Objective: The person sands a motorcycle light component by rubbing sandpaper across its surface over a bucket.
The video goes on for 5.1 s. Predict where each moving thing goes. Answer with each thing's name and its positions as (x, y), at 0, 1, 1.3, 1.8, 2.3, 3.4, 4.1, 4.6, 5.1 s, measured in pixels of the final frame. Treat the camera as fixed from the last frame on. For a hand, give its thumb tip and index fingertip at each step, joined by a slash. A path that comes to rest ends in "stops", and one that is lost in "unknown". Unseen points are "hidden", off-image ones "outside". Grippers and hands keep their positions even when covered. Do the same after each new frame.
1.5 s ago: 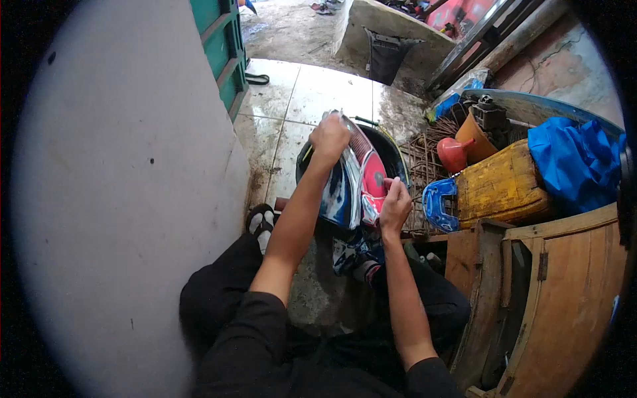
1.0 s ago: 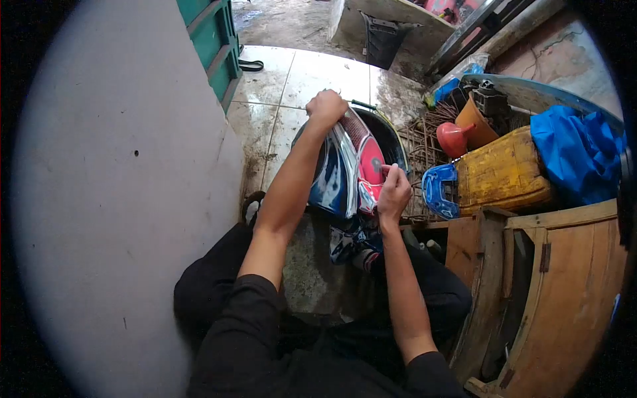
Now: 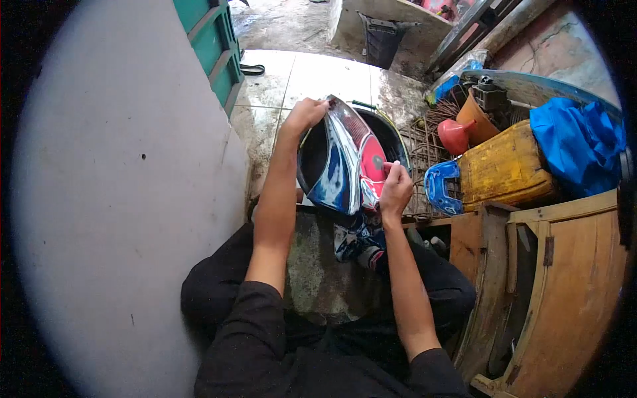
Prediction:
red, chrome and blue motorcycle light panel: (349, 160) (351, 161) (350, 161) (361, 159) (364, 161) (367, 159) (368, 153) stops
small brown piece of sandpaper: (328, 101) (327, 97) (327, 100) (349, 142) (347, 106) hidden hidden hidden hidden
left hand: (326, 102)/(322, 102) (318, 99)/(327, 99) (321, 103)/(326, 101) (350, 159)/(354, 145) (351, 114)/(346, 105) (348, 145)/(338, 143) (364, 153)/(354, 142) (367, 144)/(343, 127) (372, 140)/(341, 123)

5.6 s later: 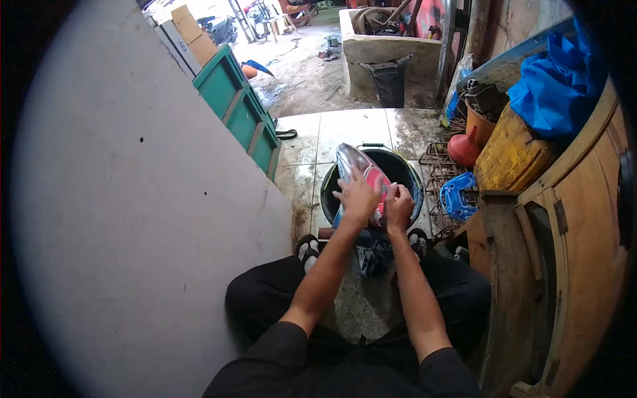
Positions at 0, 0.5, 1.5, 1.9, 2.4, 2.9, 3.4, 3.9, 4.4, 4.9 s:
left hand: (380, 178)/(350, 166) (387, 181)/(355, 172) (379, 175)/(348, 158) (372, 171)/(343, 156) (358, 171)/(345, 167) (363, 174)/(347, 168) (378, 184)/(353, 168) (379, 184)/(352, 171) (378, 174)/(349, 162) (384, 180)/(354, 169)

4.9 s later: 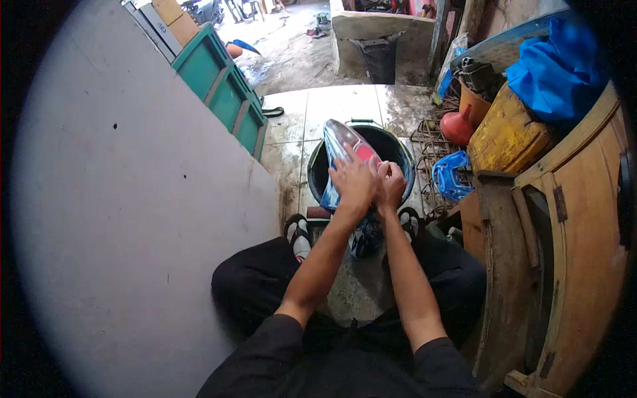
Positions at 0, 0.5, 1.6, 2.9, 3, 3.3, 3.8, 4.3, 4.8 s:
red, chrome and blue motorcycle light panel: (359, 153) (357, 153) (357, 155) (360, 159) (359, 165) (360, 166) (359, 164) (361, 160) (356, 152)
left hand: (374, 157)/(342, 145) (378, 162)/(344, 148) (368, 158)/(334, 144) (365, 150)/(328, 131) (364, 145)/(327, 131) (367, 147)/(329, 130) (363, 140)/(326, 129) (365, 147)/(327, 139) (373, 155)/(336, 144)

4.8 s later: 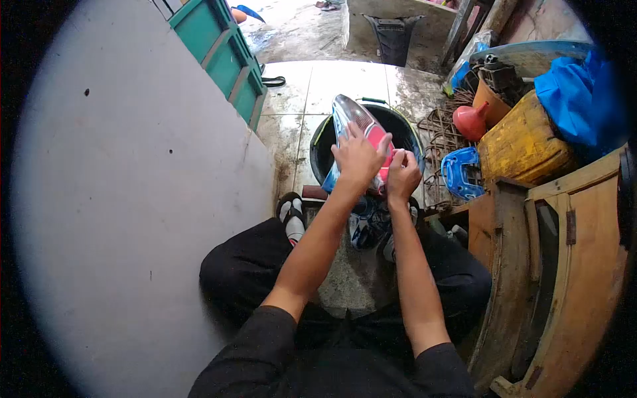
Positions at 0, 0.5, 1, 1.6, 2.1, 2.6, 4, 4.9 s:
red, chrome and blue motorcycle light panel: (369, 134) (373, 148) (373, 146) (368, 135) (373, 144) stops
left hand: (389, 141)/(348, 123) (380, 122)/(339, 110) (380, 119)/(339, 108) (383, 134)/(347, 121) (372, 121)/(346, 112) (375, 129)/(352, 116) (376, 131)/(350, 116) (373, 126)/(341, 121)

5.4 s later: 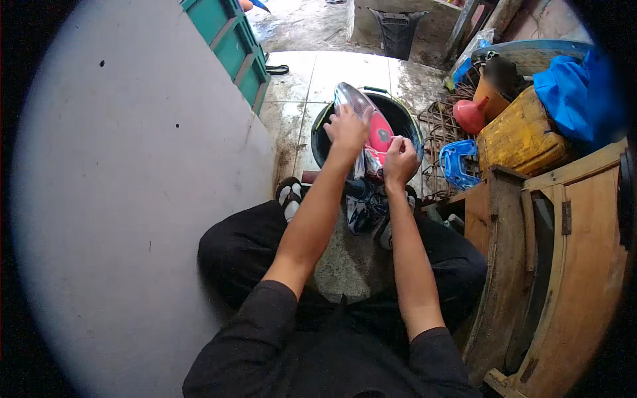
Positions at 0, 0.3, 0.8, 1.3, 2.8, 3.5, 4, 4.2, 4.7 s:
left hand: (371, 110)/(345, 107) (379, 125)/(351, 116) (389, 120)/(352, 107) (385, 122)/(351, 108) (373, 101)/(344, 97) (377, 113)/(342, 105) (369, 99)/(343, 96) (377, 143)/(349, 129) (349, 107)/(343, 103)

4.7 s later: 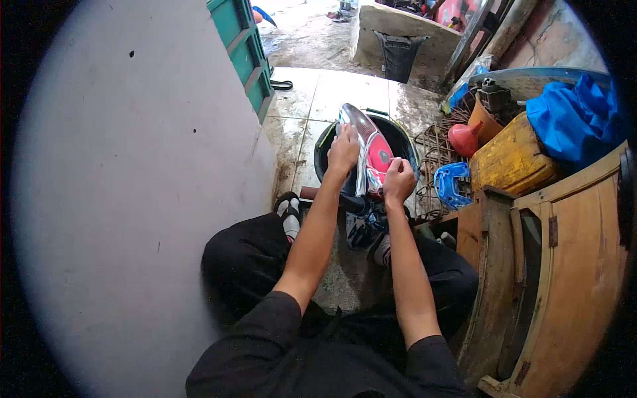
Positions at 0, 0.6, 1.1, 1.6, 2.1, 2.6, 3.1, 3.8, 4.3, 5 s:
left hand: (354, 127)/(347, 123) (362, 173)/(350, 157) (367, 164)/(361, 145) (369, 190)/(361, 171) (370, 202)/(358, 181) (362, 174)/(344, 156) (358, 176)/(351, 161) (374, 185)/(368, 169) (348, 173)/(345, 158) (354, 175)/(351, 160)

